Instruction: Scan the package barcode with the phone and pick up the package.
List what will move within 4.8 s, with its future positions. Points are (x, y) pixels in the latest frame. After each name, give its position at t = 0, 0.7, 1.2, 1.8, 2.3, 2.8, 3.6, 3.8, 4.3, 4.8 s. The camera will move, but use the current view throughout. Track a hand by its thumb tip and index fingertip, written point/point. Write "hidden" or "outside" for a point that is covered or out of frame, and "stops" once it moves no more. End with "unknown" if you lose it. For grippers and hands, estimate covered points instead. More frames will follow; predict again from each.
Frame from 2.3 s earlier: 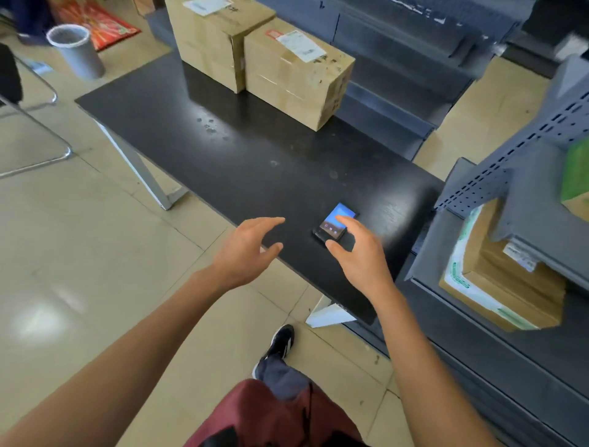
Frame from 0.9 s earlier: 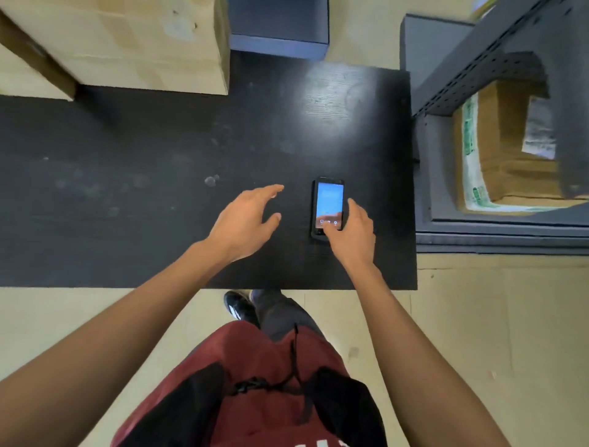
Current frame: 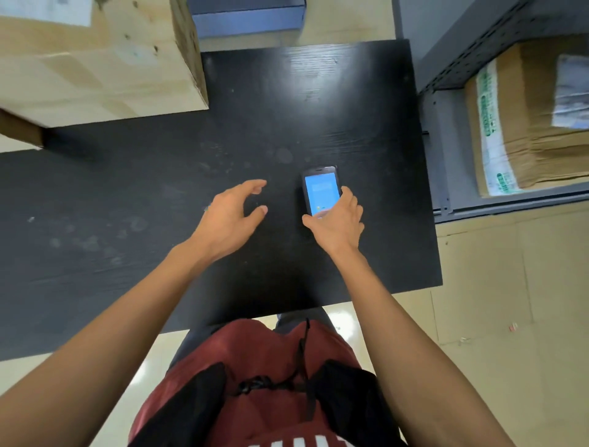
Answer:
black handheld scanner phone: (322, 196) (181, 106) (68, 54) (89, 55) (94, 64) (120, 82) (204, 199) stops
oblong cardboard box with red logo: (106, 57) (106, 57) (106, 57) (106, 57) (106, 57) (106, 57) (106, 57) (106, 57) (106, 57) (94, 23)
left hand: (262, 206)/(262, 180) (47, 100)/(36, 66) (10, 87)/outside (20, 91)/outside (23, 95)/outside (29, 106)/outside (105, 206)/(90, 169) (108, 206)/(95, 169) (56, 153)/(21, 107) (10, 95)/outside
right hand: (305, 217)/(343, 190) (159, 139)/(196, 108) (63, 95)/(87, 67) (84, 96)/(109, 63) (90, 105)/(118, 68) (118, 124)/(138, 60) (191, 222)/(225, 188) (191, 222)/(224, 188) (155, 125)/(173, 87) (128, 68)/outside

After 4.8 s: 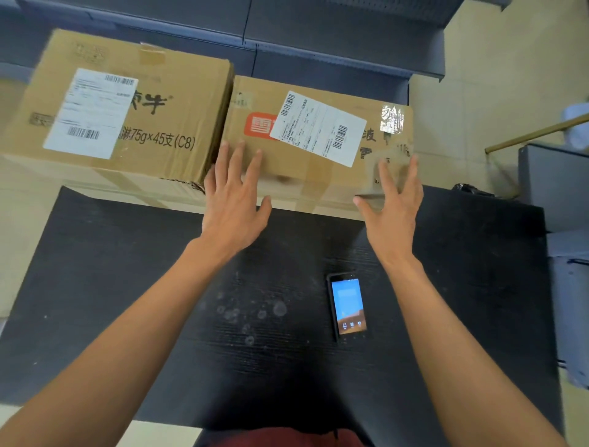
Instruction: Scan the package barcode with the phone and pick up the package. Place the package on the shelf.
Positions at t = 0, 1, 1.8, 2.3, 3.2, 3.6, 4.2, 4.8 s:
oblong cardboard box with red logo: (316, 146) (383, 203) outside outside outside outside outside outside
left hand: (265, 197)/(253, 152) (324, 226)/(326, 177) outside/(585, 421) outside outside outside outside outside
right hand: (357, 199)/(386, 158) (432, 273)/(461, 246) outside outside outside outside outside outside

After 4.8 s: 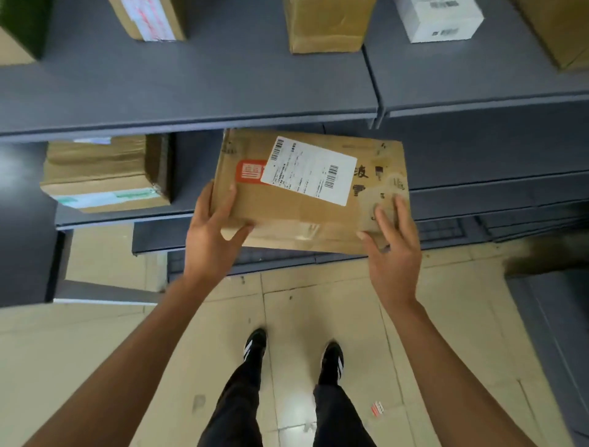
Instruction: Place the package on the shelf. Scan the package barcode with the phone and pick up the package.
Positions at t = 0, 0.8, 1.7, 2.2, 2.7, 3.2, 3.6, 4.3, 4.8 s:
oblong cardboard box with red logo: (310, 190) (307, 156) (300, 116) (300, 115) (300, 113) (300, 119) (290, 135) stops
left hand: (249, 228)/(233, 185) (263, 198)/(244, 154) (253, 135)/(234, 95) (254, 138)/(246, 101) (254, 139)/(246, 104) (255, 145)/(241, 110) (273, 197)/(254, 163) (66, 330)/(2, 301) outside
right hand: (361, 234)/(379, 208) (350, 185)/(370, 154) (340, 132)/(356, 96) (341, 129)/(356, 95) (341, 130)/(358, 94) (345, 140)/(363, 104) (325, 176)/(331, 149) (94, 292)/(65, 250) outside

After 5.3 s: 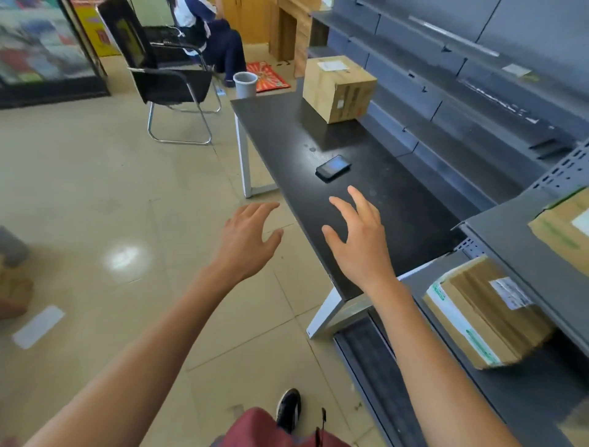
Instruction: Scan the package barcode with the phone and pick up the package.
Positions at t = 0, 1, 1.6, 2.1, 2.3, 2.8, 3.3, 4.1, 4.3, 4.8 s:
black handheld scanner phone: (333, 168) (333, 168) (333, 168) (333, 168) (334, 167) (334, 175) (339, 160) (344, 92) (338, 80) (327, 73)
left hand: (278, 228)/(275, 202) (257, 116)/(260, 102) (299, 115)/(304, 110) (321, 126)/(328, 124) (319, 124)/(327, 124) (320, 121)/(328, 123) (324, 119)/(331, 121) (317, 74)/(323, 70) (310, 70)/(316, 65) (306, 73)/(315, 65)
right hand: (327, 225)/(332, 198) (287, 123)/(295, 110) (327, 132)/(335, 126) (332, 156)/(349, 159) (325, 157)/(342, 164) (321, 162)/(346, 170) (327, 146)/(348, 156) (331, 81)/(346, 86) (326, 71)/(341, 75) (317, 65)/(329, 68)

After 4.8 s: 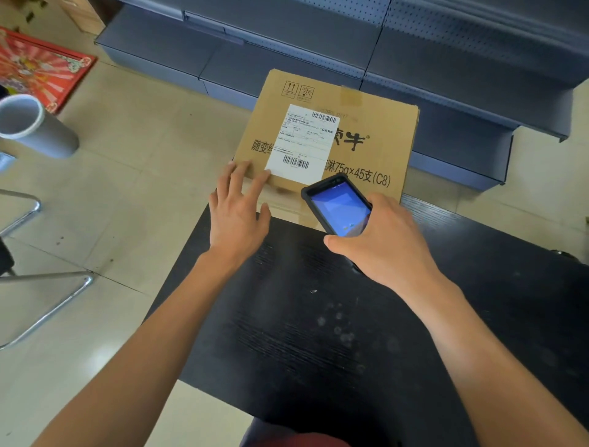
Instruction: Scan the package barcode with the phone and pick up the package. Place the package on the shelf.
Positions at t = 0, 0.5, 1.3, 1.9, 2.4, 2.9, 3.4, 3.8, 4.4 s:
black handheld scanner phone: (342, 214) (345, 227) (340, 291) (322, 305) (326, 308) stops
large cardboard box with black Chinese print: (327, 147) (327, 147) (327, 147) (327, 147) (327, 147) (327, 150) (362, 173) (526, 268) outside
left hand: (260, 209)/(264, 174) (262, 212)/(267, 179) (270, 232)/(269, 196) (264, 230)/(265, 200) (261, 208)/(249, 166) (276, 200)/(272, 154) (304, 227)/(306, 184) (430, 311)/(472, 275) outside
right hand: (328, 237)/(359, 218) (331, 249)/(364, 228) (331, 314)/(358, 271) (315, 327)/(340, 293) (346, 240)/(382, 214) (346, 215)/(378, 176) (386, 255)/(423, 219) (530, 390)/outside outside

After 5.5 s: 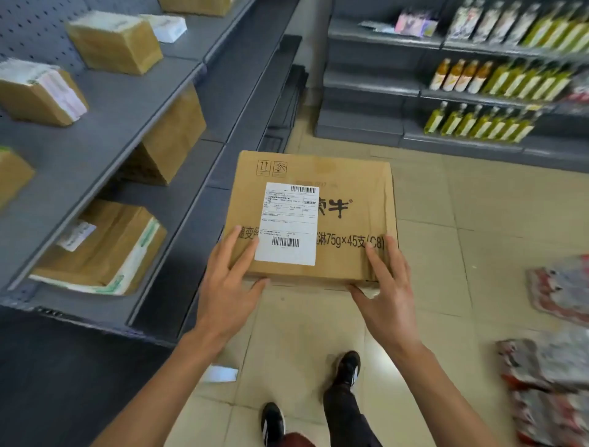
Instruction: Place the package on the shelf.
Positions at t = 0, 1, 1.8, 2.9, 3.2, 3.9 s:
large cardboard box with black Chinese print: (311, 218) (355, 75) (327, 41) (264, 37) (260, 38) (246, 43)
left hand: (266, 283)/(255, 238) (330, 120)/(322, 91) (323, 77)/(310, 56) (273, 57)/(258, 45) (267, 53)/(255, 44) (248, 51)/(239, 45)
right hand: (350, 287)/(368, 245) (382, 120)/(390, 88) (358, 67)/(354, 39) (285, 41)/(273, 25) (277, 38)/(267, 26) (261, 35)/(255, 25)

